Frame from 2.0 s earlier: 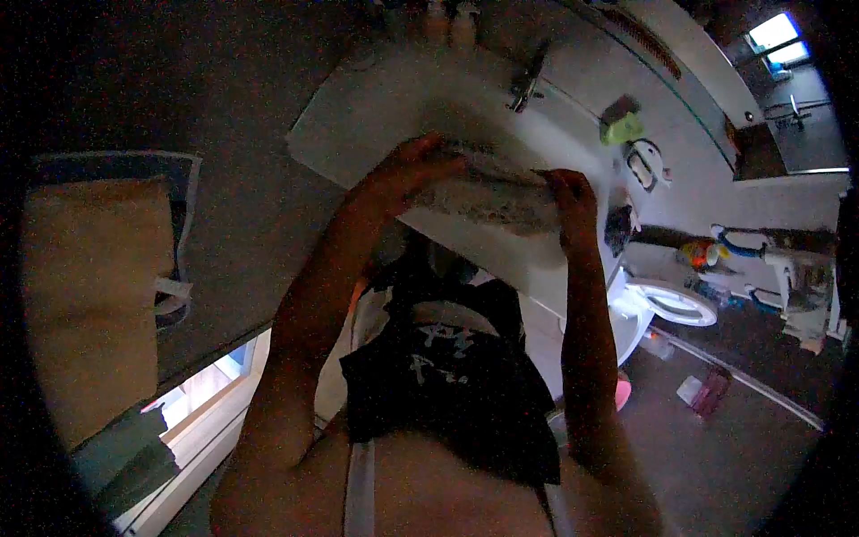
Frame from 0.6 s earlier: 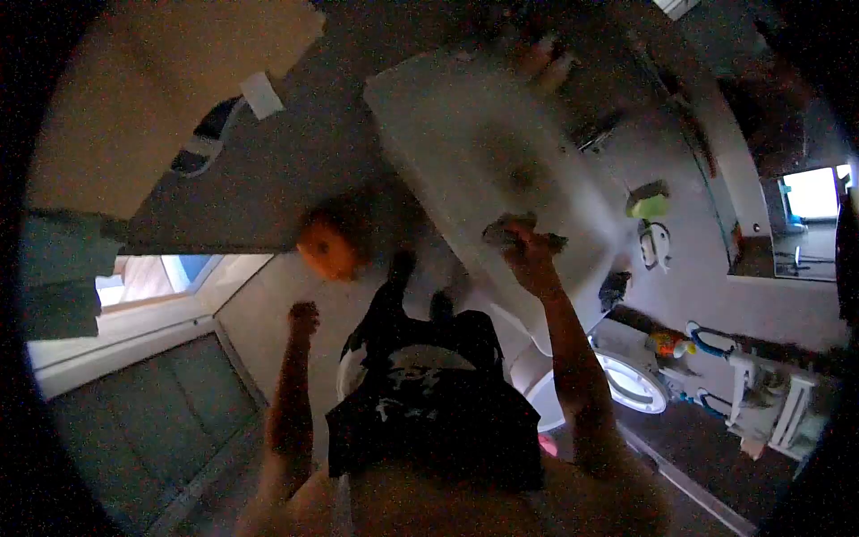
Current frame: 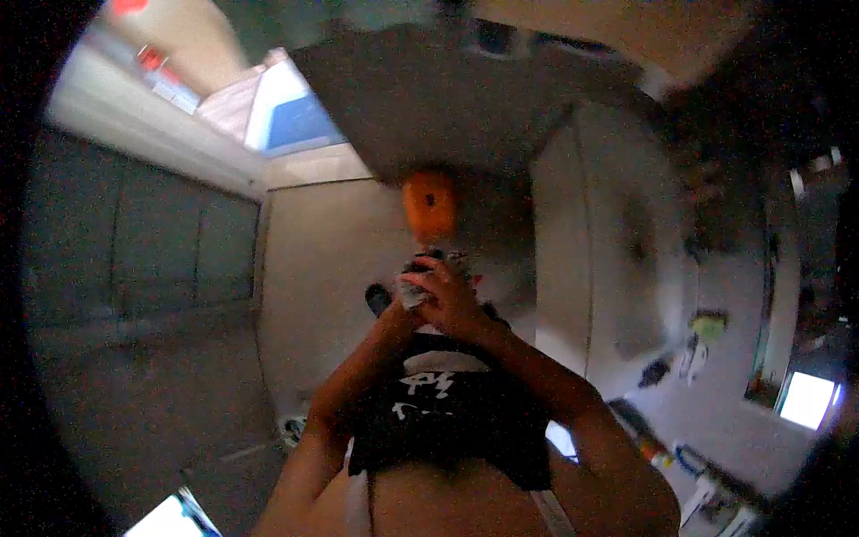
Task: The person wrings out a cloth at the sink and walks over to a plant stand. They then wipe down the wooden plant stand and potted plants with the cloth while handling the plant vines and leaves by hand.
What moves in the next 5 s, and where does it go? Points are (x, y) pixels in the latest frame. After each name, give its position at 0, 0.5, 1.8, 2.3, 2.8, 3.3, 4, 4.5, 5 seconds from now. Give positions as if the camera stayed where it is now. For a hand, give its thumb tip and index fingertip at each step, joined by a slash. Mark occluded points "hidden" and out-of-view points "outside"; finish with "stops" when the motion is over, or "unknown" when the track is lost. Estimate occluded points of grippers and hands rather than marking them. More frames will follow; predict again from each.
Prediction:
grey striped cloth: (427, 279) (264, 265) (224, 58) (263, 1) outside outside outside outside outside
left hand: (426, 261)/(431, 261) (260, 239)/(272, 243) (247, 59)/(252, 56) (266, 5)/(277, 3) outside outside outside outside outside
right hand: (417, 300)/(405, 270) (261, 260)/(248, 249) (206, 46)/(203, 41) outside outside outside outside outside outside

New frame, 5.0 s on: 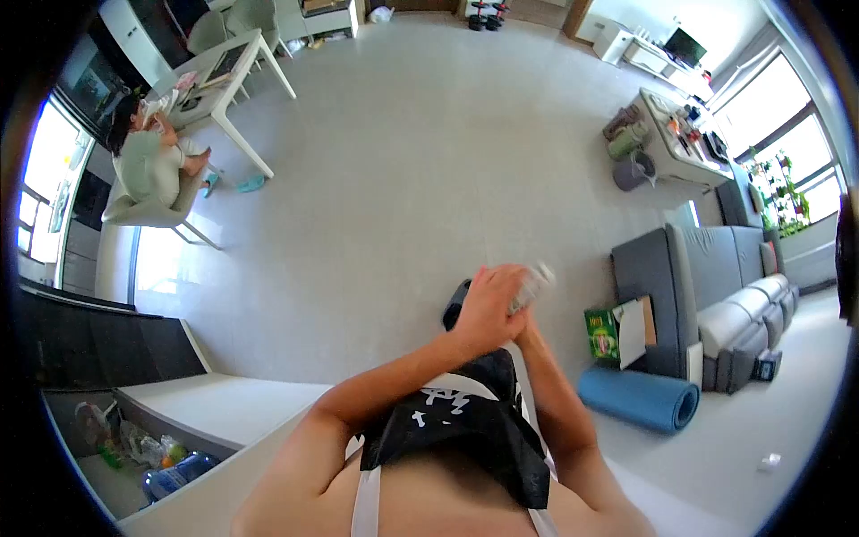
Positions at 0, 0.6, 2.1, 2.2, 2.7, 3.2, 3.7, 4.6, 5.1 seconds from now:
grey striped cloth: (530, 286) (506, 91) outside outside outside outside outside outside (696, 21)
left hand: (517, 284)/(513, 262) (501, 100)/(501, 104) outside outside outside outside outside/(644, 2) (692, 8)/(693, 11) (696, 20)/(697, 23)
right hand: (484, 294)/(482, 279) (513, 95)/(509, 87) outside outside outside outside outside (710, 18)/(705, 17) (726, 38)/(722, 38)

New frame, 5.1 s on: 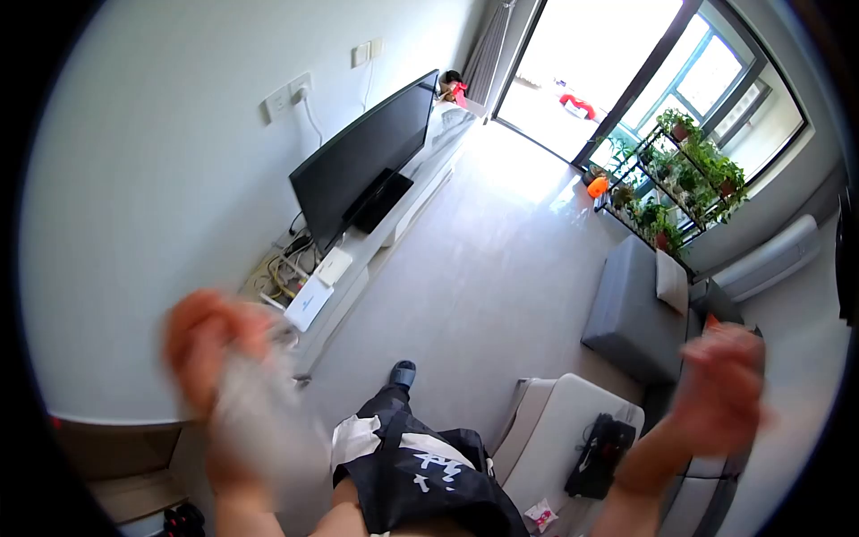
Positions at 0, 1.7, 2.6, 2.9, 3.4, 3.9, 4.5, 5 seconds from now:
grey striped cloth: (266, 423) hidden (601, 11) (593, 7) (588, 52) (612, 64) (612, 65) (601, 63)

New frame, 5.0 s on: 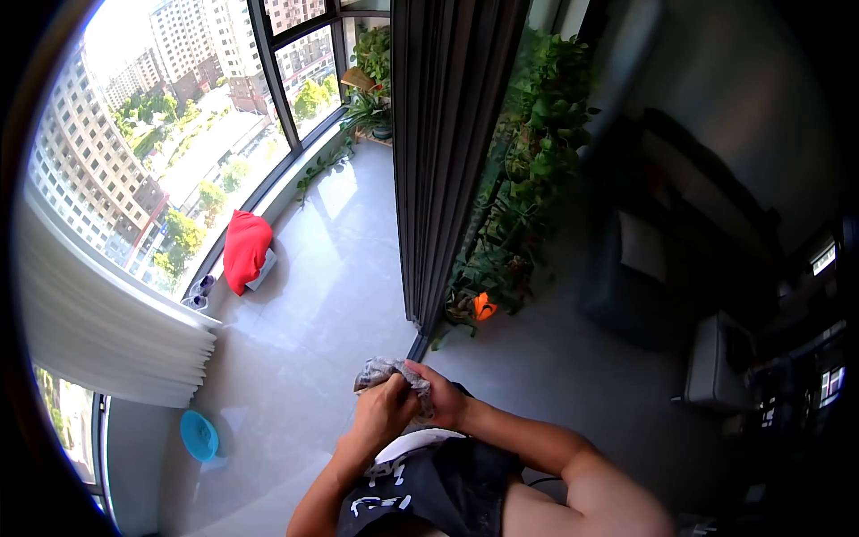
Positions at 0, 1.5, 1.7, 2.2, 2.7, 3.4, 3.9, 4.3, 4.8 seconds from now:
grey striped cloth: (393, 380) (571, 346) (599, 322) (597, 288) (592, 251) (612, 223) (606, 221) (606, 219) (607, 212)
left hand: (413, 393)/(405, 387) (555, 329)/(547, 323) (522, 328)/(518, 322) (450, 344)/(447, 345) (442, 361)/(441, 365) (517, 317)/(512, 322) (520, 310)/(515, 316) (517, 304)/(514, 311) (521, 297)/(517, 304)
right hand: (411, 362)/(389, 380) (587, 327)/(567, 329) (611, 309)/(593, 304) (613, 277)/(592, 268) (608, 242)/(587, 237) (617, 216)/(604, 211) (611, 216)/(599, 210) (611, 214)/(600, 208) (609, 206)/(602, 203)

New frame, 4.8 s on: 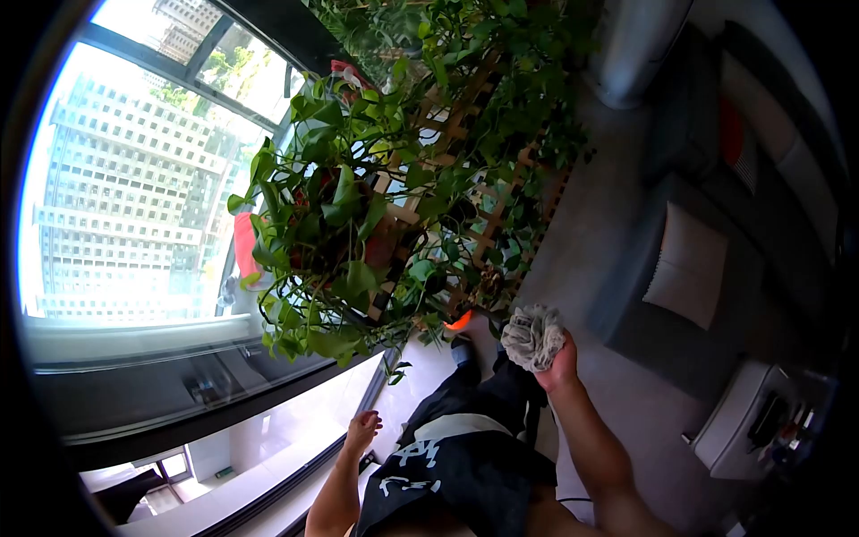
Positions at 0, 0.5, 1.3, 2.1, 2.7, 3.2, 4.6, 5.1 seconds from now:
grey striped cloth: (533, 337) (527, 344) (534, 367) (540, 372) (537, 376) (535, 375) (542, 378) (549, 380)
right hand: (553, 317)/(533, 313) (549, 321)/(535, 329) (561, 341)/(543, 349) (565, 352)/(549, 350) (563, 354)/(544, 356) (561, 355)/(543, 354) (565, 359)/(551, 362) (571, 363)/(557, 364)

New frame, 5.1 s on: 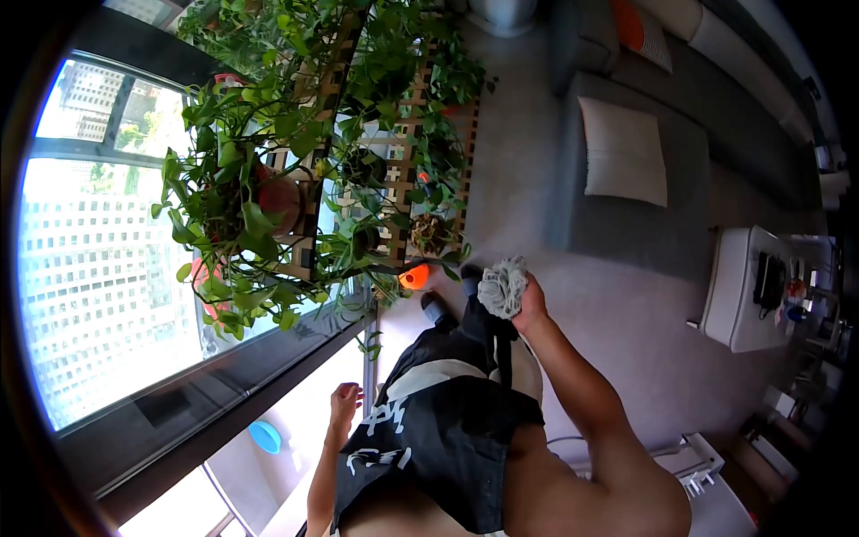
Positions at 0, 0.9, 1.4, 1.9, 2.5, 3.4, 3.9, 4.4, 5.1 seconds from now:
grey striped cloth: (502, 287) (522, 287) (521, 326) (530, 317) (514, 148) (488, 120) (478, 156) (482, 163) (512, 173)
beige cushion with orange edge: (623, 152) (623, 152) (623, 152) (623, 152) (623, 152) (623, 152) (623, 152) (624, 127) (612, 122)
left hand: (355, 383)/(358, 382) (374, 389)/(377, 387) (405, 418)/(409, 416) (404, 415)/(400, 414) (449, 365)/(449, 363) (481, 189)/(483, 191) (464, 165)/(469, 154) (472, 171)/(474, 161) (503, 181)/(501, 170)
right hand: (518, 263)/(502, 267) (535, 256)/(520, 265) (537, 295)/(515, 301) (550, 294)/(519, 291) (518, 128)/(495, 136) (483, 107)/(477, 121) (545, 124)/(542, 123) (612, 135)/(614, 136) (511, 112)/(503, 111)

